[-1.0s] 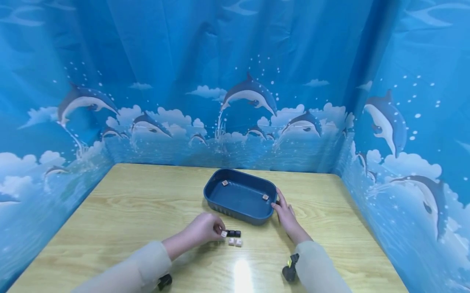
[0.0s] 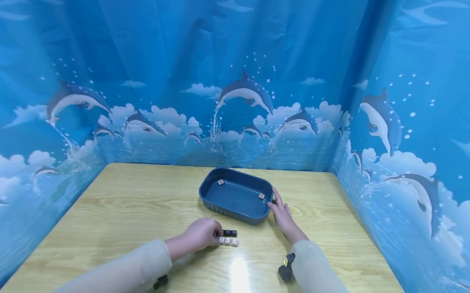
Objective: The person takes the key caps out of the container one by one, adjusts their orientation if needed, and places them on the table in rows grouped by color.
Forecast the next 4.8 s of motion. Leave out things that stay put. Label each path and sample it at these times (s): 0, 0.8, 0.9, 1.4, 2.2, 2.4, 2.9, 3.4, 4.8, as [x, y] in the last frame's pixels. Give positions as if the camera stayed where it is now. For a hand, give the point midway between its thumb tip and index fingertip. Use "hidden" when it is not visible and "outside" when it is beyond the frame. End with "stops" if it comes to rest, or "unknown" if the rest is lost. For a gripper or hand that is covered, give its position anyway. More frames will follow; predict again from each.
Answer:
left hand: [219, 243] [221, 244] [221, 244] [222, 243] [241, 221] [245, 218] [250, 204] [257, 199] [256, 202]

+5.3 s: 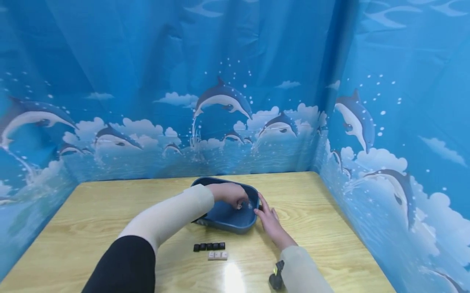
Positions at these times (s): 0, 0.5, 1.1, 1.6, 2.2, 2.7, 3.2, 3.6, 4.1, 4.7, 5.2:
pale pink key cap: hidden [237, 203] [226, 206] [216, 213] [201, 231] [200, 248] [202, 254] stops
left hand: [244, 207] [238, 206] [228, 209] [218, 215] [201, 236] [200, 252] [201, 258] [202, 259] [203, 258] [200, 254] [194, 249]

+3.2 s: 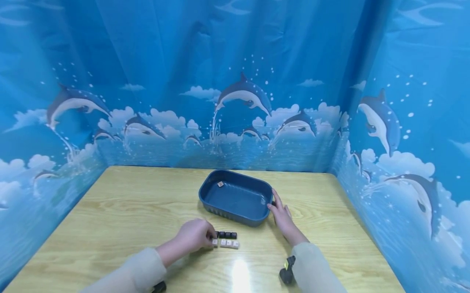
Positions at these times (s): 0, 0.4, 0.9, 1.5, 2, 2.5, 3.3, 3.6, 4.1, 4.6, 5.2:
left hand: [214, 245] [215, 246] [216, 246] [214, 241] [208, 236] [208, 235] [225, 215] [230, 206] [229, 194] [224, 186] [224, 193]

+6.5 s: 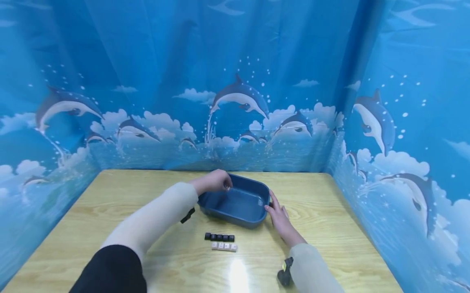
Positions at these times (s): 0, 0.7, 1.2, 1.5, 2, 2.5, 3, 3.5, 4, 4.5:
pale pink key cap: [228, 188] [221, 187] [209, 200] [205, 213] [204, 234] [203, 244] [203, 243] [207, 243] stops
left hand: [229, 189] [223, 188] [210, 201] [204, 216] [203, 237] [203, 247] [202, 246] [205, 247] [204, 246] [205, 233]

